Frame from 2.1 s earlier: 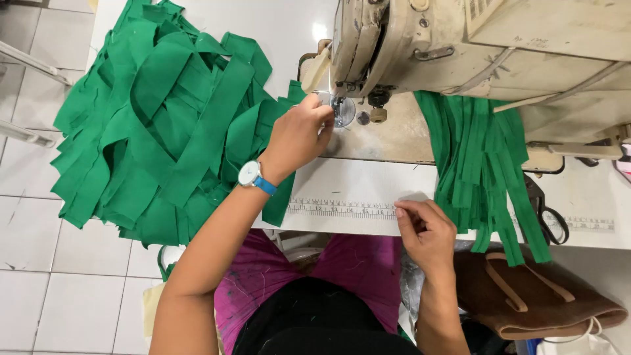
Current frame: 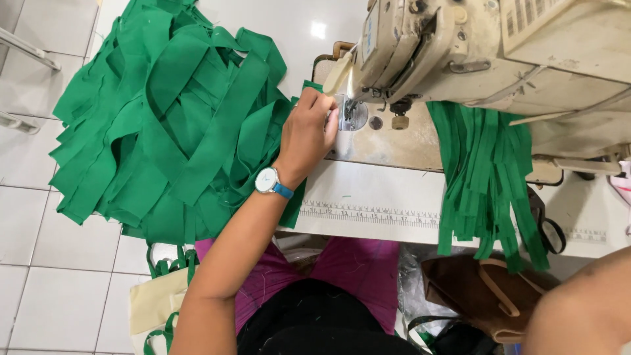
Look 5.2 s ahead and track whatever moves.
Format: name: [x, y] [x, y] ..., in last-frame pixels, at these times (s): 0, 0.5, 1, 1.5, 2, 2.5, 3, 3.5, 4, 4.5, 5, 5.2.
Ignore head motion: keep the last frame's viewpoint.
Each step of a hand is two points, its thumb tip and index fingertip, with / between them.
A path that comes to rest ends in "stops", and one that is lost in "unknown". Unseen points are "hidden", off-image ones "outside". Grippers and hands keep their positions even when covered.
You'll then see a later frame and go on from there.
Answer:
pile of wide green fabric strips: [168, 123] [168, 123] [168, 123] [168, 123] [168, 123] [168, 123] [168, 123] [189, 124] [189, 104] [190, 70] [194, 53] [196, 45]
left hand: [334, 113]/[333, 110] [334, 116]/[332, 114] [336, 121]/[327, 118] [338, 122]/[332, 119] [338, 122]/[333, 119] [338, 122]/[332, 120] [343, 125]/[334, 120] [102, 55]/[52, 27] [209, 77]/[173, 11] [208, 34]/outside outside outside

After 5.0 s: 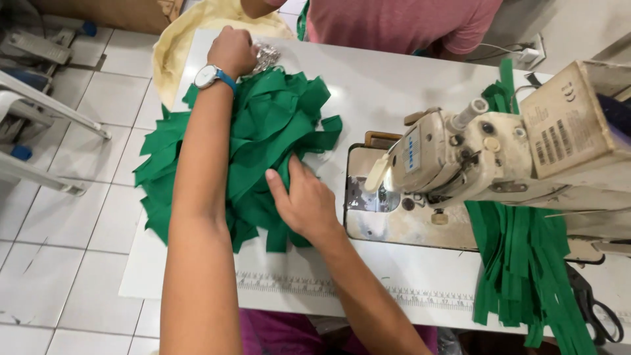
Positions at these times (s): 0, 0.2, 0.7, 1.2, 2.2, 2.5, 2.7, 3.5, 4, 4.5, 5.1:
pile of wide green fabric strips: [246, 153] [248, 147] [233, 175] stops
wide green fabric strip: hidden hidden [304, 197] [347, 245] [531, 348] outside outside [456, 300] [425, 298] [395, 263] [403, 292]
narrow green zipper: hidden hidden hidden hidden hidden hidden [486, 259] [421, 332] [404, 282] [407, 261] [411, 279]
left hand: [258, 45]/[248, 46] [262, 62]/[262, 45] [267, 54]/[257, 36] [318, 257]/[320, 234] [449, 247]/[455, 237] [473, 208]/[490, 208] [460, 273]/[464, 264] outside [403, 291]/[405, 283] [418, 294]/[400, 280] [391, 274]/[395, 240]
right hand: [272, 173]/[288, 160] [273, 169]/[292, 164] [299, 167]/[302, 168] [387, 267]/[392, 258] outside/[546, 344] outside outside [452, 314]/[433, 286] [425, 306]/[414, 286] [416, 303]/[408, 280] [420, 316]/[404, 298]

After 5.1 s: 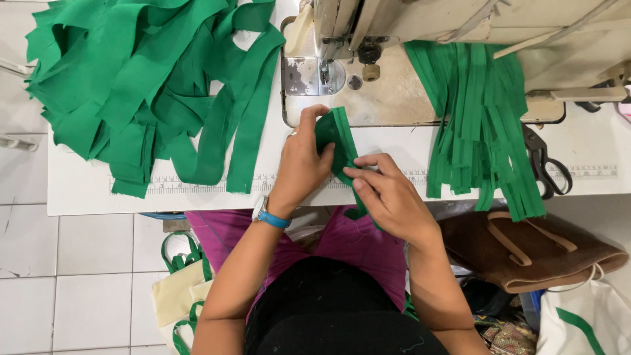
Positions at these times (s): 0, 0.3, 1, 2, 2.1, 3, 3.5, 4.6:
wide green fabric strip: [340, 163] [344, 165] [338, 175] [337, 168] [338, 166] [337, 165] [340, 175] [323, 167]
left hand: [330, 149]/[326, 107] [332, 146]/[323, 110] [318, 144]/[314, 132] [322, 166]/[321, 138] [335, 164]/[336, 137] [389, 178]/[405, 158] [318, 164]/[329, 130] [281, 127]/[282, 123]
right hand: [356, 181]/[344, 170] [359, 179]/[353, 153] [355, 184]/[357, 178] [354, 181]/[358, 177] [356, 182]/[359, 179] [353, 183]/[357, 177] [350, 186]/[354, 183] [355, 183]/[355, 183]

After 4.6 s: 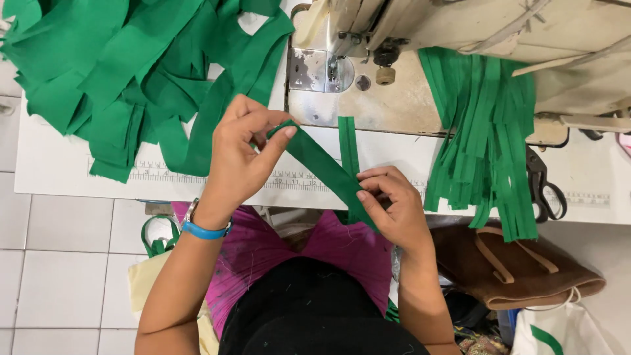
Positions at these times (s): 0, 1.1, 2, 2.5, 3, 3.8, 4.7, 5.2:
wide green fabric strip: [328, 173] [327, 174] [360, 217] [272, 189] [288, 149] [284, 145] [294, 149] [287, 160]
narrow green zipper: [350, 158] [349, 157] [350, 156] [338, 160] [353, 139] [338, 162] stops
left hand: [290, 127]/[291, 123] [279, 125]/[282, 118] [375, 215]/[380, 206] [211, 140]/[212, 142] [337, 197]/[340, 197] [303, 187]/[307, 182] [339, 200]/[340, 198] [335, 207]/[338, 203]
right hand: [358, 191]/[359, 192] [359, 191]/[358, 190] [357, 203]/[354, 187] [354, 186]/[362, 163] [363, 176]/[367, 155] [374, 182]/[355, 164] [338, 202]/[343, 182] [339, 207]/[338, 173]

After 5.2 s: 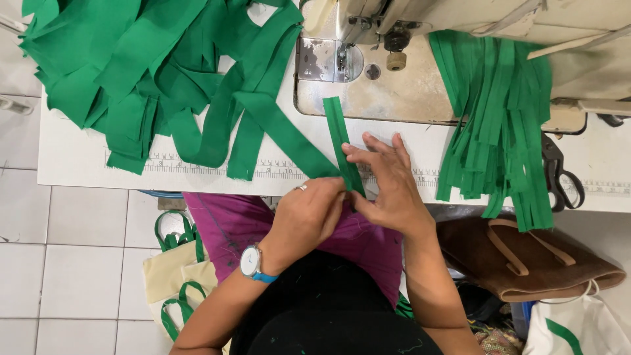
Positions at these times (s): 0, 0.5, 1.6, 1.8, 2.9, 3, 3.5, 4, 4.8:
wide green fabric strip: [296, 146] [295, 146] [296, 116] [294, 115] [332, 142] [333, 141] [331, 154] [328, 165] [326, 170]
narrow green zipper: [343, 150] [342, 148] [343, 148] [345, 158] [346, 154] [347, 154] [347, 154] [348, 153] [345, 187]
left hand: [344, 193]/[347, 188] [333, 176]/[333, 173] [334, 168]/[333, 160] [331, 167]/[334, 151] [320, 145]/[318, 144] [323, 145]/[317, 145] [322, 146]/[319, 151] [332, 151]/[317, 136] [338, 122]/[336, 116]
right hand: [348, 194]/[347, 159] [340, 194]/[350, 173] [334, 185]/[349, 166] [346, 175]/[351, 167] [339, 170]/[342, 161] [340, 170]/[343, 160] [341, 170]/[343, 160] [340, 170]/[345, 162] [336, 174]/[342, 169]

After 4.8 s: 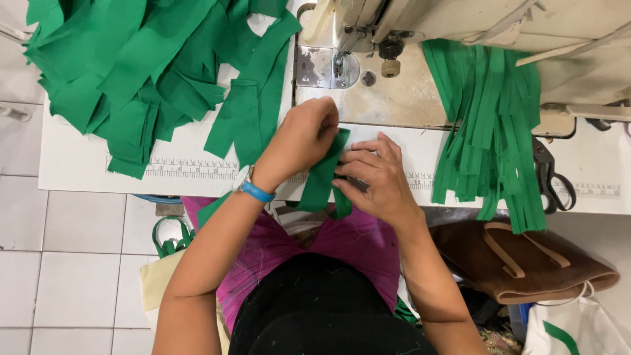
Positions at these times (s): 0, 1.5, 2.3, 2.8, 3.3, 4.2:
wide green fabric strip: [322, 176] [357, 167] [353, 156] [350, 139] stops
narrow green zipper: [341, 192] [340, 181] [333, 155] [328, 138] [329, 140] [331, 144]
left hand: [334, 129]/[332, 123] [329, 117]/[331, 105] [335, 120]/[333, 95] [332, 122]/[330, 97] [334, 117]/[330, 95] [340, 121]/[335, 94]
right hand: [332, 179]/[338, 174] [353, 164]/[347, 147] [345, 119]/[338, 99] [341, 119]/[339, 90] [340, 116]/[335, 84] [341, 120]/[337, 94]

